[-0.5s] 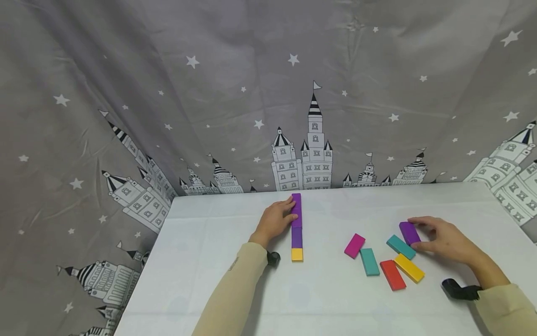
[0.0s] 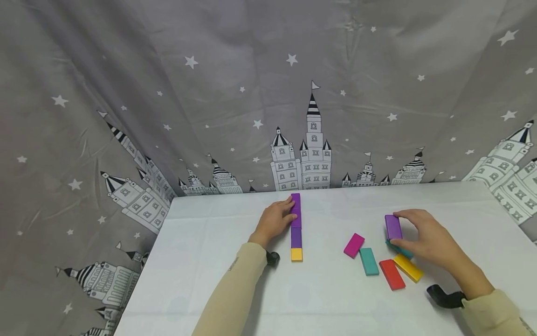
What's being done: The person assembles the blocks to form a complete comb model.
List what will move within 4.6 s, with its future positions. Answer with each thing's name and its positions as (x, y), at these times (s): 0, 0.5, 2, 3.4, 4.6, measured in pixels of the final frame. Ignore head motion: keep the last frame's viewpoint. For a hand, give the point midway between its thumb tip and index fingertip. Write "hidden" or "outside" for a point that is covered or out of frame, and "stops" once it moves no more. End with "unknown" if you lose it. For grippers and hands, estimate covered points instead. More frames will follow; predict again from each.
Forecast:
purple rectangular block: (394, 228) (358, 239) (304, 264) (299, 279) (298, 273)
right hand: (381, 229) (347, 239) (292, 262) (288, 277) (287, 271)

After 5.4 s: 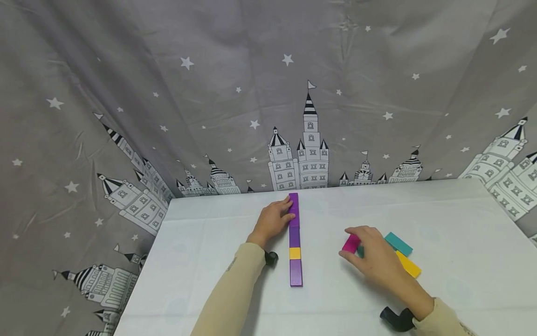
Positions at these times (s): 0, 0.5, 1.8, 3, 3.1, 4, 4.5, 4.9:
teal rectangular block: (399, 244) (399, 244) (398, 244) (397, 240) (397, 240) (393, 233) (372, 235) (353, 244)
right hand: (333, 242) (363, 239) (384, 242) (387, 241) (387, 241) (385, 234) (365, 236) (347, 244)

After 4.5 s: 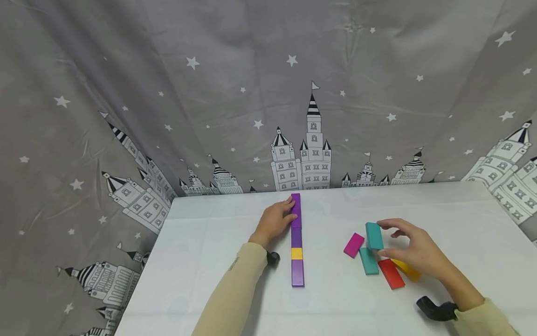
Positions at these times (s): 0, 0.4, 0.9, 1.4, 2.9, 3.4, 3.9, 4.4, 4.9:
teal rectangular block: (374, 236) (356, 245) (334, 258) (317, 277) (300, 305) stops
right hand: (367, 237) (349, 244) (327, 259) (307, 276) (291, 307) (288, 306) (289, 303) (308, 273) (338, 237)

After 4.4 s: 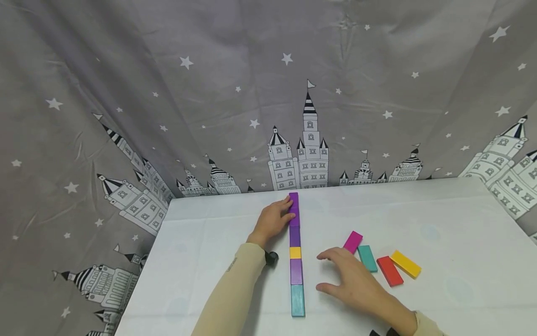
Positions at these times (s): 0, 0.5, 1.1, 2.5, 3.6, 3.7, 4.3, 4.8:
magenta rectangular block: (353, 242) (353, 242) (353, 242) (348, 240) (347, 238) (347, 237) (339, 217) (328, 207)
right hand: (306, 272) (336, 236) (343, 230) (343, 233) (342, 237) (342, 235) (335, 216) (324, 207)

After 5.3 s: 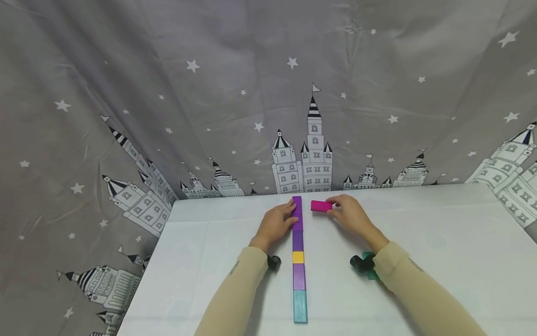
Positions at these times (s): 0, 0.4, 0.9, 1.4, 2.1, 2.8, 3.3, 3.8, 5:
magenta rectangular block: (321, 206) (316, 203) (315, 201) stops
right hand: (318, 206) (312, 203) (309, 199) (307, 198) (306, 197) (319, 193) (339, 209) (355, 236) (361, 267)

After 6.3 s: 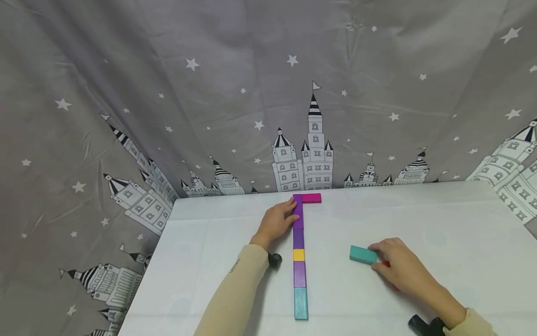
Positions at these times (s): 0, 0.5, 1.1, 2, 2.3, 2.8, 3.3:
teal rectangular block: (364, 255) (360, 240) (348, 223) (327, 211) (324, 211) (319, 212) (317, 211)
right hand: (359, 256) (357, 240) (345, 224) (323, 211) (320, 210) (314, 209) (312, 209)

